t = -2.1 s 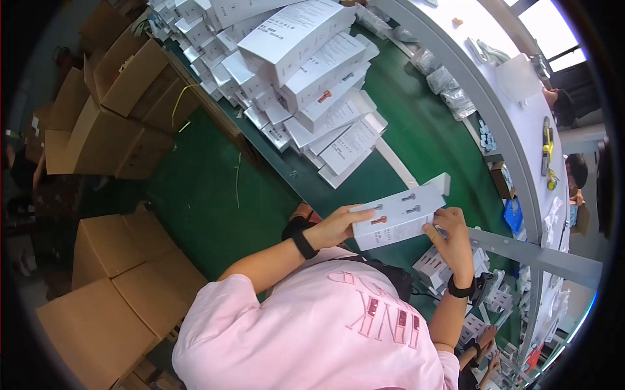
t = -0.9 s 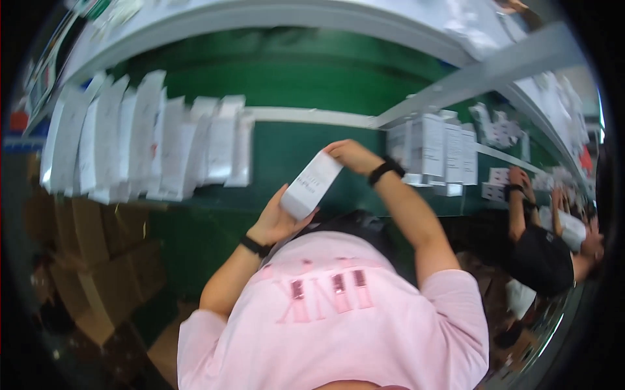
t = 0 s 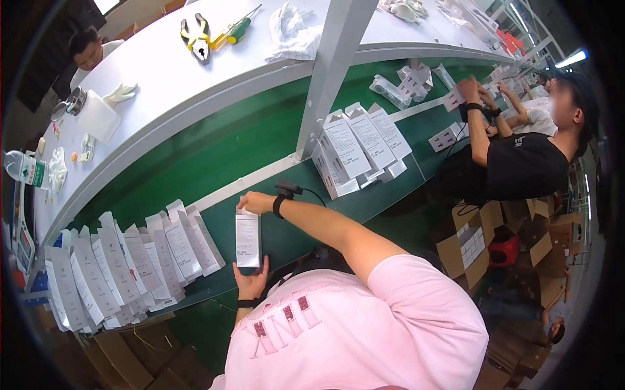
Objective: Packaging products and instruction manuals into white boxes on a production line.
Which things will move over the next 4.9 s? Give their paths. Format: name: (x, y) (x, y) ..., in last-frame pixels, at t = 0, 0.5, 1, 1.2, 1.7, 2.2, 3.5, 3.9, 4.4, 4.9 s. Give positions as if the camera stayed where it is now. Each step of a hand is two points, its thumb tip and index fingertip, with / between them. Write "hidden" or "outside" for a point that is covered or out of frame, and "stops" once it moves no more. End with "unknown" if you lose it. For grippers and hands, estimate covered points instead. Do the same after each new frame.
bubble-wrapped handheld fan: (390, 92) (390, 92) (390, 92) (390, 92) (386, 82) (423, 149) (230, 247) (209, 258) (211, 261) (178, 260)
left hand: (230, 261)/(253, 256) (262, 266)/(273, 262) (285, 230)/(292, 229) (285, 240)/(292, 241) (298, 233)/(301, 232) (362, 157)/(382, 165) (229, 273)/(247, 242) (248, 258)/(275, 244) (208, 290)/(210, 260) (190, 268)/(196, 244)
right hand: (244, 210)/(239, 211) (304, 239)/(298, 236) (435, 105)/(428, 102) (410, 99)/(409, 100) (391, 87)/(389, 85) (441, 182)/(446, 184) (263, 269)/(247, 266) (245, 295)/(227, 280) (255, 273)/(248, 273) (240, 222)/(231, 206)

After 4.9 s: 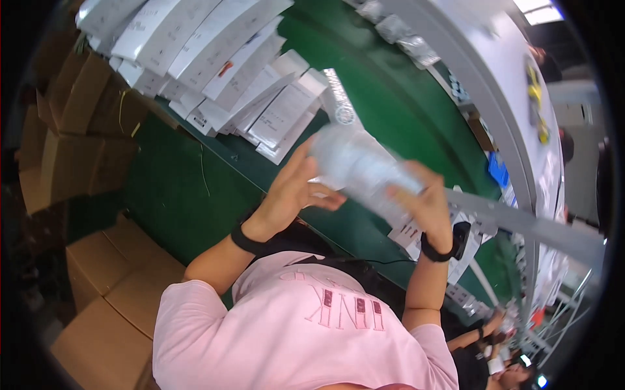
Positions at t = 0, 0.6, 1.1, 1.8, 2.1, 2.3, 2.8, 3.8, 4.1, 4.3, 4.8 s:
white product box: (307, 170) (307, 170) (307, 170) (307, 170) (307, 170) (307, 170) (329, 176) (288, 205) (287, 217) (292, 218) (341, 213)
bubble-wrapped handheld fan: (366, 174) (427, 38) (410, 39) hidden hidden hidden hidden hidden hidden hidden hidden
bubble-wrapped handheld fan: (338, 99) (338, 99) (338, 99) (413, 184) (394, 190) (394, 194) (395, 241) (406, 196) (397, 186) (396, 182) (401, 168)
left hand: (310, 160)/(325, 142) (294, 199)/(296, 187) (311, 182)/(313, 168) (351, 164)/(369, 149) (354, 195)/(357, 144) (345, 178)/(365, 172) (355, 169)/(332, 142) (328, 184)/(317, 194) (320, 191)/(319, 203) (325, 196)/(327, 209) (363, 177)/(354, 189)
right hand: (388, 193)/(392, 171) (433, 32)/(436, 34) (337, 116)/(355, 88) (472, 236)/(498, 212) (423, 226)/(465, 191) (466, 287)/(506, 184) (436, 220)/(424, 207) (444, 191)/(441, 181) (434, 177)/(433, 168) (432, 174)/(433, 166) (454, 168)/(450, 156)

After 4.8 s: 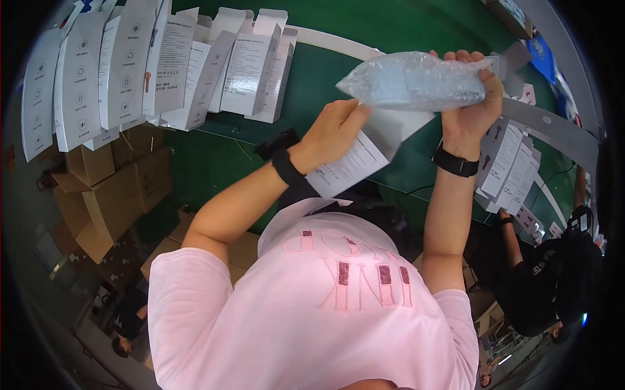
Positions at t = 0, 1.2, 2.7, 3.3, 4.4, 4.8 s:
white product box: (359, 154) (289, 148) (358, 197) (349, 184) (339, 198) (349, 195)
bubble-wrapped handheld fan: (415, 82) (296, 137) (387, 163) hidden hidden hidden
small clear accessory bag: hidden (360, 122) (374, 184) hidden hidden hidden
left hand: (364, 109)/(361, 125) (257, 135)/(270, 110) (367, 212)/(365, 131) (344, 213)/(361, 172) (349, 192)/(345, 131) (355, 193)/(362, 139)
right hand: (485, 71)/(475, 54) (364, 123)/(362, 103) (382, 237)/(376, 204) (380, 187)/(384, 118) (361, 175)/(353, 150) (366, 201)/(361, 163)

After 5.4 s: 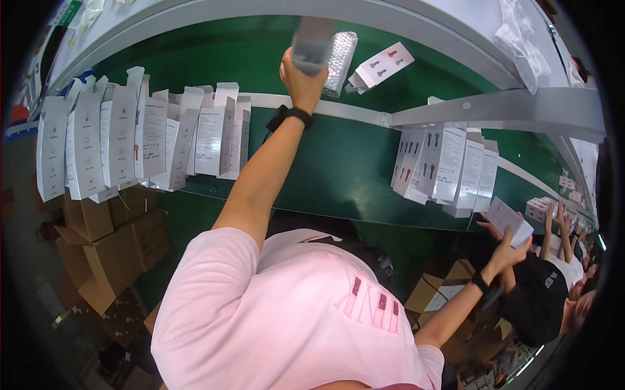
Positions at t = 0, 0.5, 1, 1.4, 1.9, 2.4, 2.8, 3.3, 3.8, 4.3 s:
white product box: (509, 221) (502, 199) hidden hidden hidden hidden hidden hidden hidden hidden
white product box: (312, 44) (270, 149) (264, 158) (258, 168) (258, 168) hidden hidden hidden hidden hidden
bubble-wrapped handheld fan: (339, 62) (339, 62) (325, 54) (276, 102) (193, 217) (166, 216) (167, 209) (147, 211) (184, 175) outside
white product box: (383, 65) (383, 65) (383, 65) (383, 65) (330, 65) (254, 131) (251, 113) stops
left hand: (328, 69)/(288, 49) (289, 154)/(254, 121) (333, 64)/(304, 36) (269, 85)/(293, 84) (214, 179)/(243, 177) (168, 197)/(186, 185) (169, 186)/(197, 167) (163, 185)/(191, 156) (193, 170)/(202, 148) (269, 204)/(275, 177)
right hand: (513, 225)/(528, 230) (497, 196)/(509, 200) (447, 209)/(457, 196) (355, 89)/(379, 60) (356, 47)/(356, 42) (259, 82)/(255, 88) (222, 122)/(220, 109) (220, 208)/(210, 176) (261, 191)/(249, 141) outside

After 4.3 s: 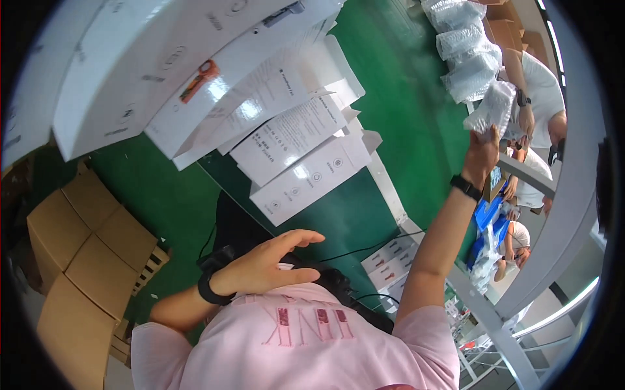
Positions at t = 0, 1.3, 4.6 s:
bubble-wrapped handheld fan: (491, 109) (467, 77) hidden
left hand: (313, 278)/(320, 239) (316, 259)/(324, 230) unknown
right hand: (494, 128)/(489, 122) (465, 74)/(462, 77) outside

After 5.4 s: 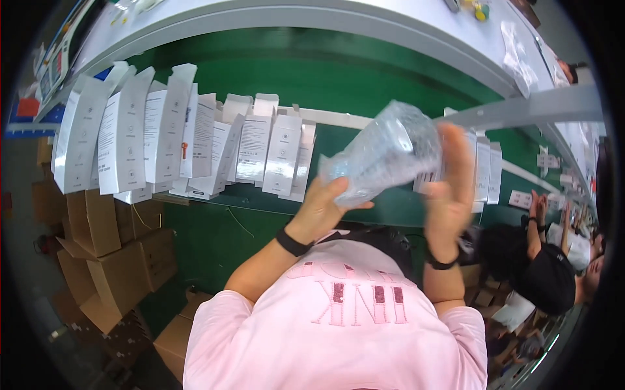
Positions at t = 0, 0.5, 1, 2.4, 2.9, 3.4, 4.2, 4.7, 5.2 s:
white product box: (282, 153) (282, 153) (282, 153) (357, 194) (361, 197) (337, 211) (376, 235) (301, 196) (351, 207)
bubble-wrapped handheld fan: (381, 156) (336, 221) (387, 207) (407, 229) (403, 229) (414, 229) (395, 193) (301, 191) (354, 183)
small clear accessory bag: hidden hidden hidden hidden hidden hidden (359, 178) (359, 178) (385, 154)
left hand: (339, 177)/(354, 159) (328, 227)/(286, 228) (366, 235)/(357, 203) (360, 186)/(347, 141) (364, 167)/(358, 171) (360, 184)/(357, 198) (367, 186)/(378, 190) (275, 182)/(288, 166) (321, 158)/(351, 164)
right hand: (410, 177)/(432, 135) (378, 226)/(392, 187) (402, 200)/(395, 149) (421, 199)/(409, 193) (419, 194)/(409, 190) (438, 197)/(428, 185) (418, 158)/(396, 159) (372, 161)/(375, 149) (405, 147)/(405, 130)

